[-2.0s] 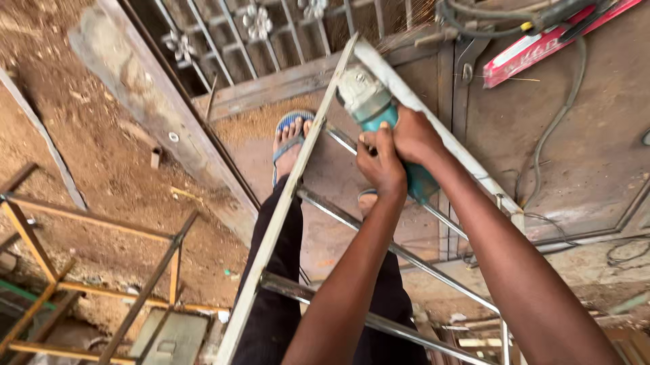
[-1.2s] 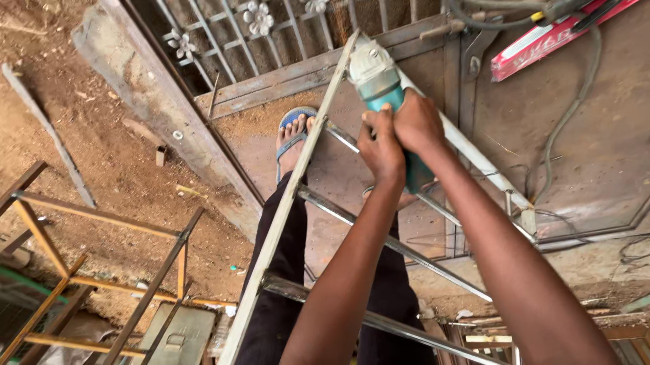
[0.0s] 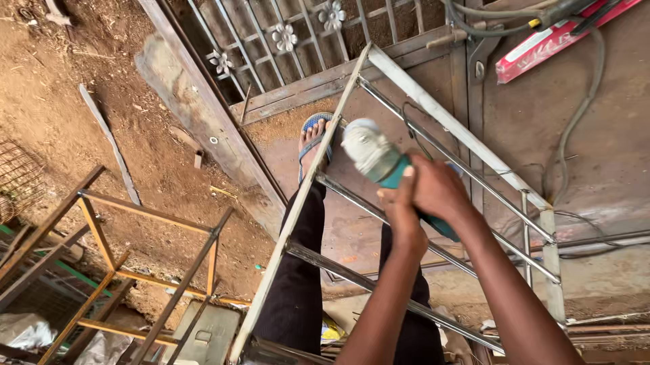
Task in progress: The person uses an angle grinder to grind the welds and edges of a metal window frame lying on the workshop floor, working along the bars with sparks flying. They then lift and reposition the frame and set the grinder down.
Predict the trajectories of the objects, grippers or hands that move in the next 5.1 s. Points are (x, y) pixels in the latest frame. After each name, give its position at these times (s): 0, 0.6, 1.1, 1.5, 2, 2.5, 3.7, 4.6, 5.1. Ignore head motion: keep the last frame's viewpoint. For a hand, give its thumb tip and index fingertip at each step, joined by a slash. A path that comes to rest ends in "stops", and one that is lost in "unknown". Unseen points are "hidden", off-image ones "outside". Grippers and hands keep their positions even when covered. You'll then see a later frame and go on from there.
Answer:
teal angle grinder: (394, 172) (385, 168) (395, 157) (392, 167) (388, 169) (390, 161) (382, 172) (384, 172) (382, 163)
left hand: (409, 173)/(407, 170) (396, 169)/(398, 164) (407, 163)/(409, 157) (404, 167)/(404, 165) (400, 170)/(396, 165) (402, 166)/(398, 162) (395, 174)/(388, 165) (396, 174)/(391, 163) (400, 168)/(394, 160)
right hand: (396, 185)/(406, 162) (374, 187)/(394, 159) (381, 175)/(405, 150) (382, 182)/(404, 155) (380, 186)/(399, 160) (376, 181)/(401, 157) (382, 183)/(394, 160) (376, 190)/(396, 160) (374, 178)/(395, 150)

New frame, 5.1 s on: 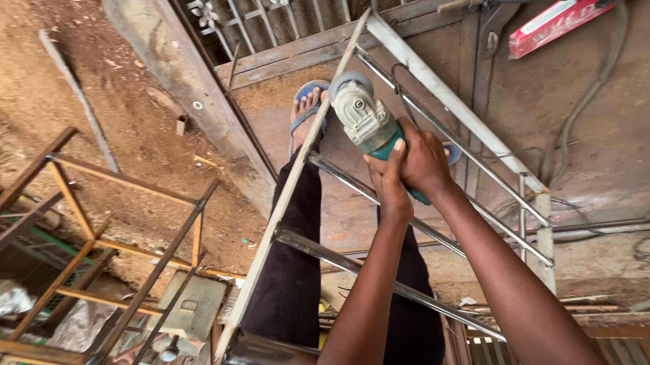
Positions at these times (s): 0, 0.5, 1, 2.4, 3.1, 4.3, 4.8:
right hand: (370, 155)/(395, 126) (376, 165)/(394, 141) (368, 169)/(394, 135) (372, 171)/(396, 137) (375, 170)/(397, 140) (371, 169)/(396, 139) (369, 165)/(394, 138)

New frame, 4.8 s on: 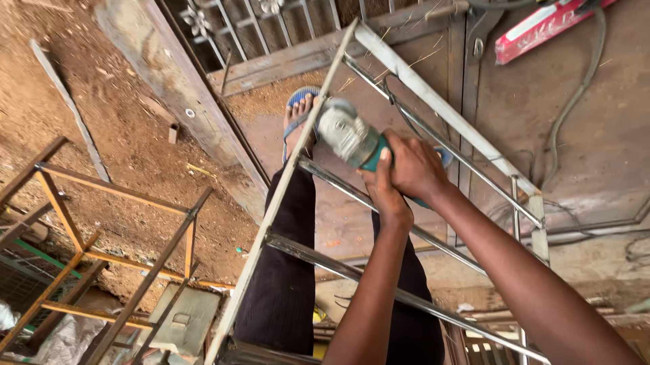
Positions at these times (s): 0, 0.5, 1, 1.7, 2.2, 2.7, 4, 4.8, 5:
teal angle grinder: (371, 151) (375, 150) (374, 153) (370, 151) (390, 206) (362, 198) (369, 190) stops
left hand: (384, 154)/(378, 144) (387, 152)/(378, 146) (387, 153)/(382, 145) (383, 151)/(379, 144) (412, 213)/(408, 197) (382, 201)/(370, 183) (386, 197)/(386, 179) stops
right hand: (362, 169)/(385, 142) (363, 170)/(389, 141) (364, 171)/(386, 141) (364, 167)/(387, 144) (385, 226)/(402, 179) (365, 217)/(376, 177) (372, 206)/(381, 178) (371, 204)/(383, 174) (369, 209)/(382, 174)

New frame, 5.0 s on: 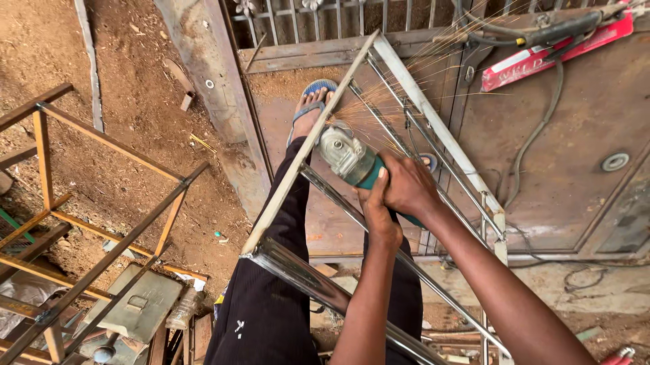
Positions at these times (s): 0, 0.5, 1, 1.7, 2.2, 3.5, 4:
teal angle grinder: (367, 170) (371, 170) (378, 158) (400, 222) (355, 225) (369, 212) (382, 205)
left hand: (383, 174)/(382, 165) (387, 177)/(382, 166) (396, 168)/(384, 154) (424, 233)/(412, 211) (370, 234)/(375, 217) (390, 225)/(388, 202) (400, 212)/(401, 197)
right hand: (366, 185)/(381, 158) (367, 188)/(385, 153) (364, 176)/(388, 141) (390, 244)/(410, 205) (353, 249)/(374, 203) (369, 232)/(387, 188) (383, 218)/(399, 182)

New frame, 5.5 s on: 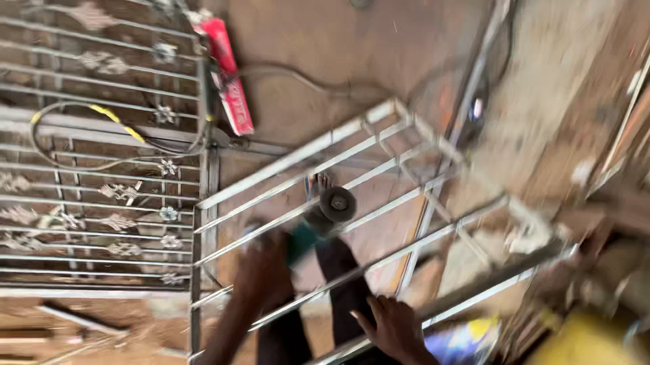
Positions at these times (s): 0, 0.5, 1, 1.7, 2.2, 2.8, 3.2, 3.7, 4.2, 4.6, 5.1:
teal angle grinder: (311, 229) (278, 119) (289, 114) (283, 118) (283, 118) (283, 118) (283, 118) (283, 118) (283, 118) (283, 118) hidden
silver barred metal window frame: (355, 228) (368, 206) (360, 203) (345, 192) (315, 186) (324, 197) (331, 212) (320, 243) (311, 270) (286, 299) (281, 286)
left hand: (289, 262)/(277, 238) (273, 141)/(269, 111) (291, 123)/(271, 91) (291, 265)/(272, 243) (282, 243)/(261, 235) (300, 251)/(286, 251) (338, 271)/(327, 268) (329, 317)/(328, 318) (311, 357)/(302, 352) outside outside
right hand: (353, 310)/(365, 299) (350, 322)/(353, 314) (355, 308)/(361, 305) (295, 246)/(305, 241) (295, 236)/(294, 202) (343, 231)/(344, 219) (382, 245)/(386, 241) (382, 309)/(385, 302) (356, 357)/(356, 352) outside/(347, 362) outside

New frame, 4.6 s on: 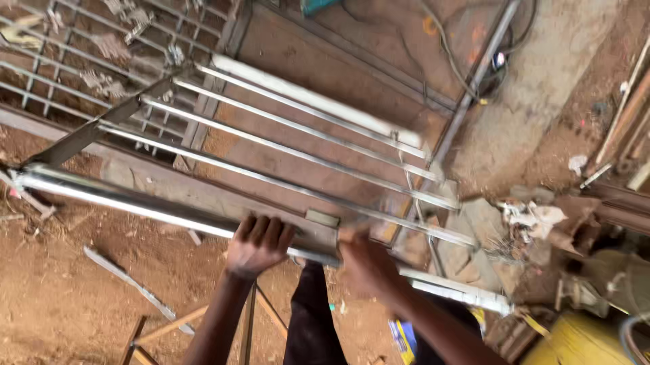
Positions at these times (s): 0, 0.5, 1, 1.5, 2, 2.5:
silver barred metal window frame: (289, 162) (271, 193) (265, 191) (303, 184) (307, 184) (317, 171)
left hand: (296, 224)/(278, 232) (238, 287)/(234, 290) (288, 321)/(267, 321) (315, 320)/(310, 312) (329, 321)/(325, 316) (341, 311)/(337, 312)
right hand: (347, 261)/(346, 253) (284, 329)/(286, 308) (277, 302)/(275, 288) (296, 276)/(299, 266) (294, 265)/(305, 259) (323, 261)/(327, 254)

